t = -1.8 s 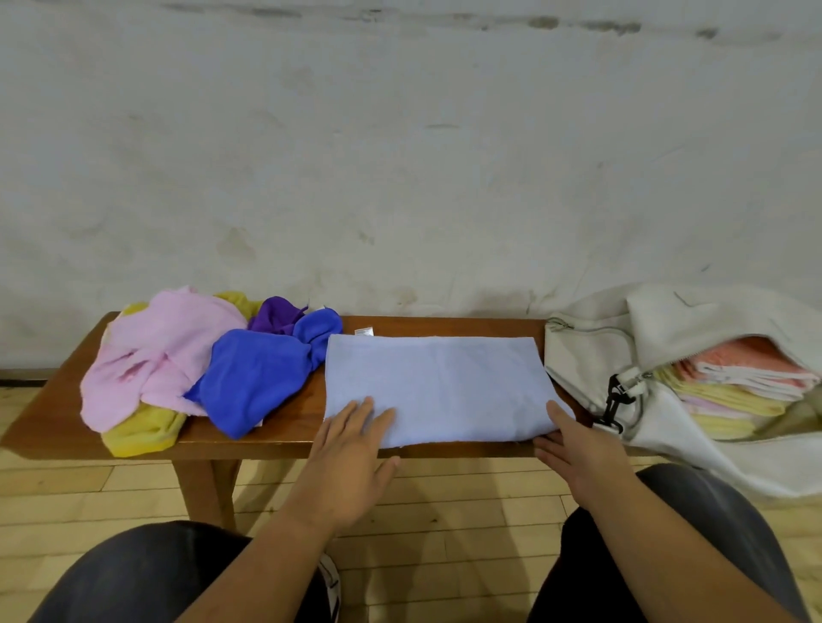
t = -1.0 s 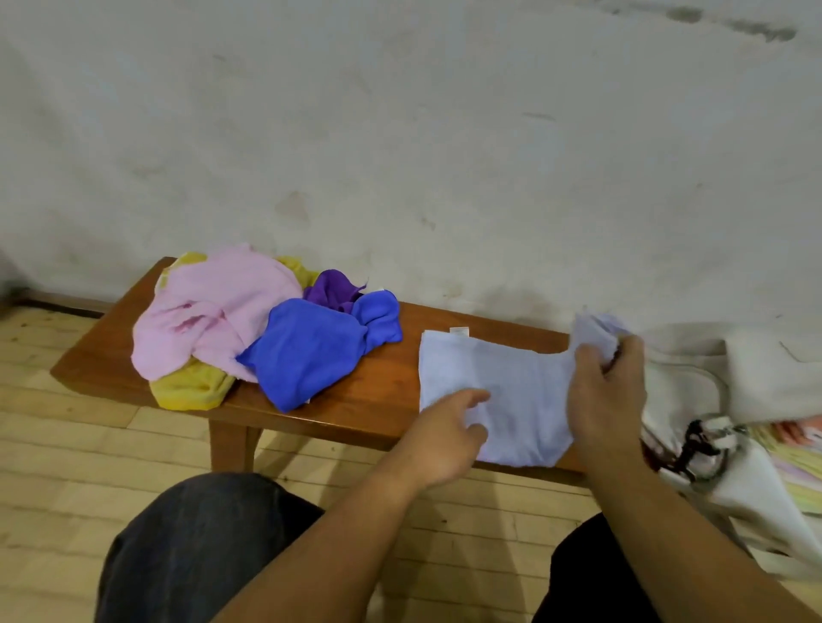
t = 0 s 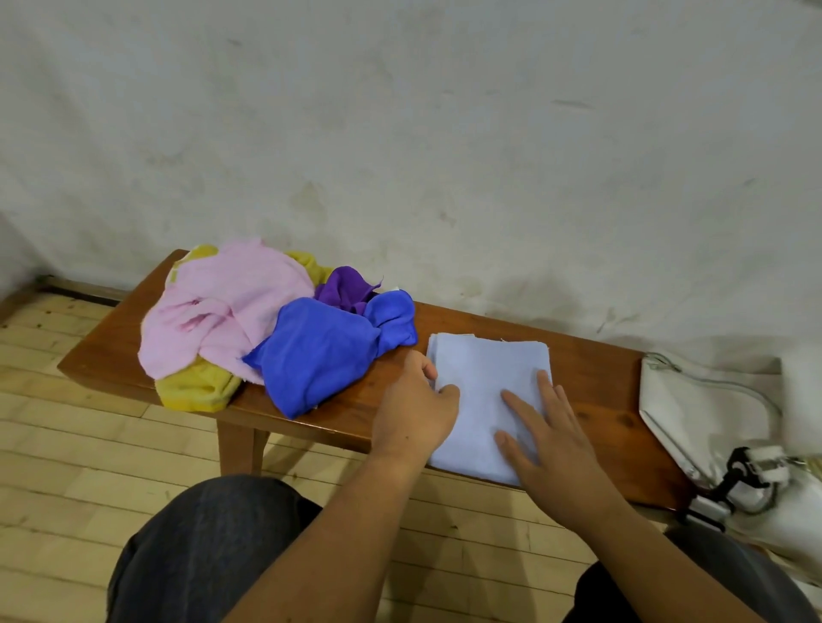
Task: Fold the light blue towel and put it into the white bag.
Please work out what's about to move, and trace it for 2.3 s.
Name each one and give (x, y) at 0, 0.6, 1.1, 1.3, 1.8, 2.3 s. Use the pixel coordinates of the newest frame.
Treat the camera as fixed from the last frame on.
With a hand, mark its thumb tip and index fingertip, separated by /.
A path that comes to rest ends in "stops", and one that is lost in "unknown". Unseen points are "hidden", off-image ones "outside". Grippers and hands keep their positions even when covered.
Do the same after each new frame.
light blue towel: (488, 406) (486, 406) (502, 417) (534, 432) (700, 499) outside
left hand: (448, 377)/(436, 371) (433, 371)/(433, 336) (449, 392)/(452, 347) (478, 402)/(477, 356) (662, 434)/(652, 423) outside
right hand: (509, 434)/(506, 386) (510, 417)/(524, 377) (524, 391)/(526, 394) (560, 403)/(553, 388) (797, 490)/(752, 449) outside

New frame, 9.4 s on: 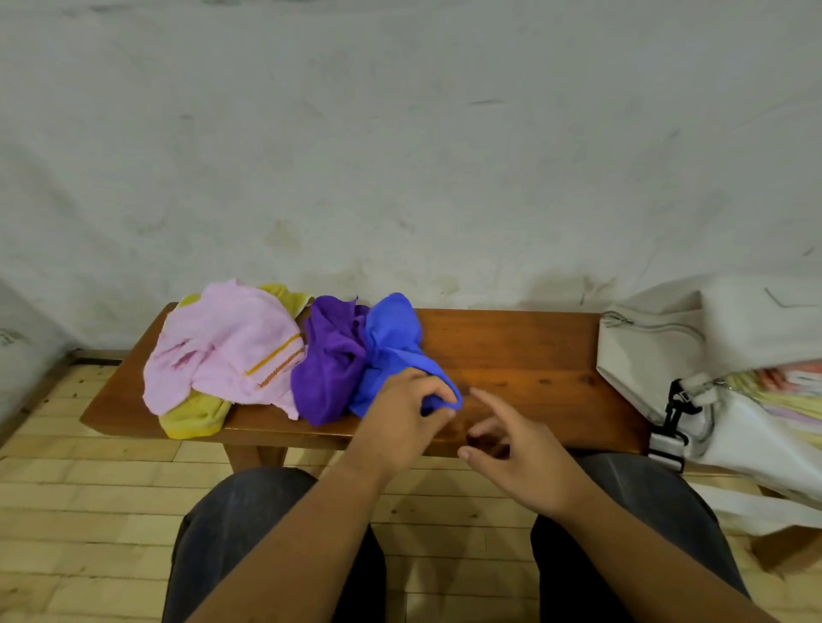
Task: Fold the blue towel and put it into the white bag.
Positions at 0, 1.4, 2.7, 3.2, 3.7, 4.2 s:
royal blue towel: (396, 353) (491, 371) (539, 396) (532, 399) (546, 392) (543, 368)
purple towel: (330, 357) (331, 362) (346, 373) stops
left hand: (454, 413)/(455, 404) (399, 374)/(379, 341) (507, 359)/(510, 384) (519, 365)/(493, 402) (461, 355)/(477, 362) (384, 296)/(394, 301)
right hand: (459, 450)/(466, 386) (566, 393)/(566, 385) (562, 391)/(563, 368) (538, 399)/(543, 396) (622, 397)/(600, 366) (665, 333)/(645, 355)

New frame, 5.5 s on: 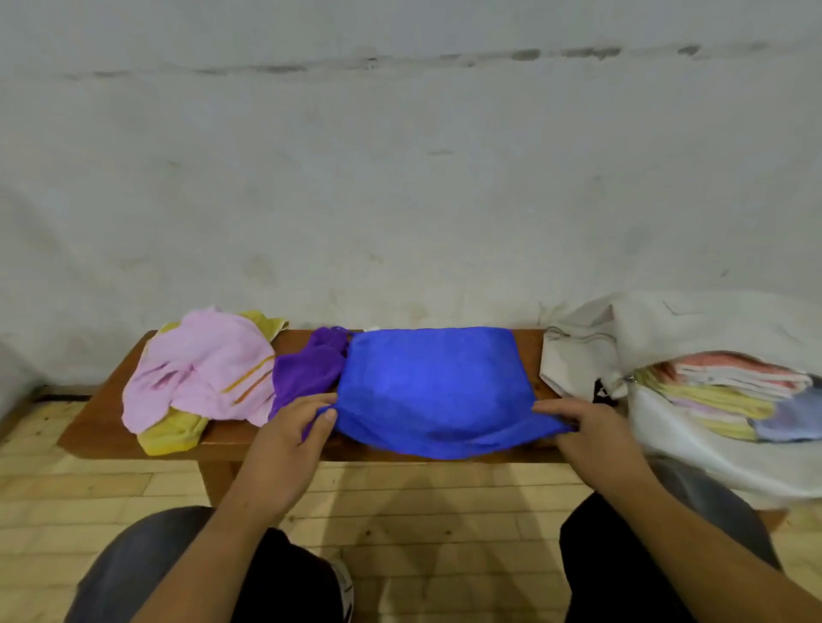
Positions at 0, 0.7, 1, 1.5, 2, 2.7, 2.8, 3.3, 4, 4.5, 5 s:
royal blue towel: (439, 392) (445, 435) (457, 428) (450, 425) (450, 427) (451, 433) (451, 434) (447, 414) (440, 390) stops
left hand: (333, 413)/(347, 407) (341, 429)/(333, 459) (348, 393)/(352, 411) (355, 374)/(360, 375) (353, 375)/(352, 371) (354, 381)/(352, 377) (353, 381)/(352, 380) (354, 354)/(353, 352) (397, 373)/(389, 342) (407, 414)/(378, 373) (388, 427)/(391, 411)
right hand: (552, 446)/(530, 414) (550, 426)/(559, 461) (555, 387)/(545, 406) (524, 365)/(519, 368) (525, 367)/(520, 365) (518, 373)/(522, 366) (516, 377)/(523, 367) (524, 349)/(529, 347) (484, 382)/(482, 354) (489, 400)/(510, 367) (516, 413)/(556, 422)

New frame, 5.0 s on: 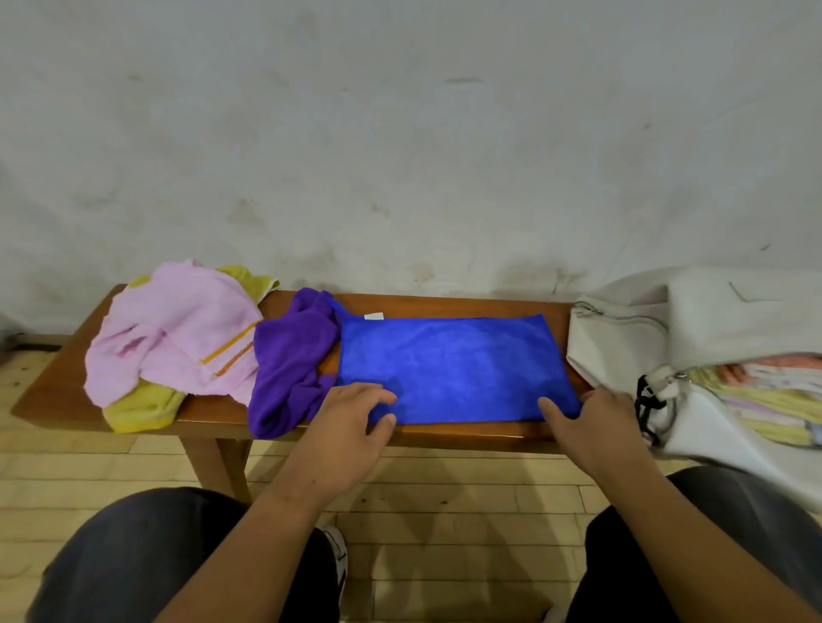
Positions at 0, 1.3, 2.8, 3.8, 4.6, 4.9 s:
royal blue towel: (452, 369) (461, 363) (438, 368) (431, 368) stops
left hand: (393, 414)/(396, 395) (417, 358)/(420, 344) (397, 362)/(390, 341) (386, 367)/(402, 334) (389, 354)/(382, 329) (389, 364)/(376, 329)
right hand: (539, 401)/(582, 412) (487, 320)/(490, 320) (446, 371)/(468, 335) (437, 388)/(455, 343) (461, 359)/(491, 351) (461, 354)/(472, 357)

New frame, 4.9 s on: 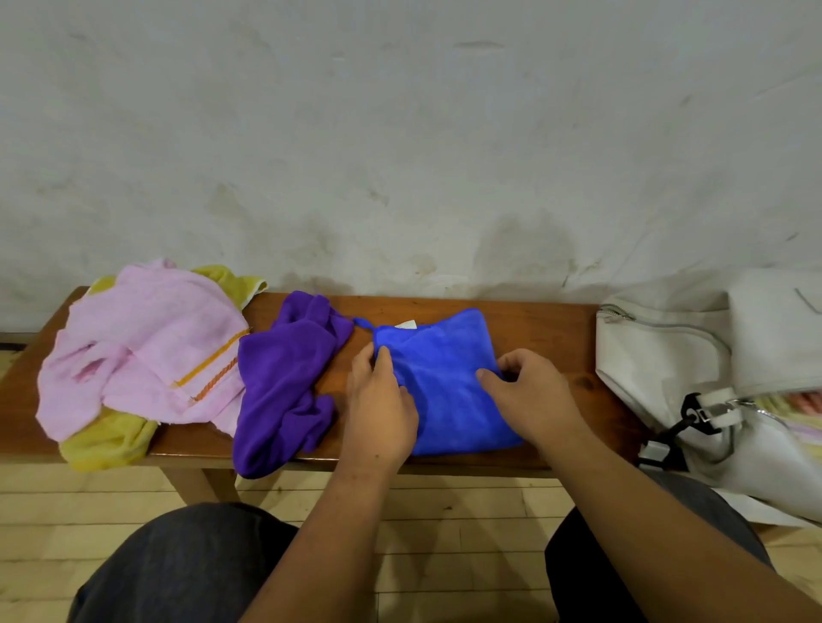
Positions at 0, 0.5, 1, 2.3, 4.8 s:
royal blue towel: (447, 385) (457, 398) (454, 401) outside outside
left hand: (397, 382)/(380, 341) (467, 397)/(446, 346) (452, 390)/(408, 343) outside outside
right hand: (479, 370)/(491, 373) (481, 363)/(480, 386) (472, 357)/(474, 368) outside outside

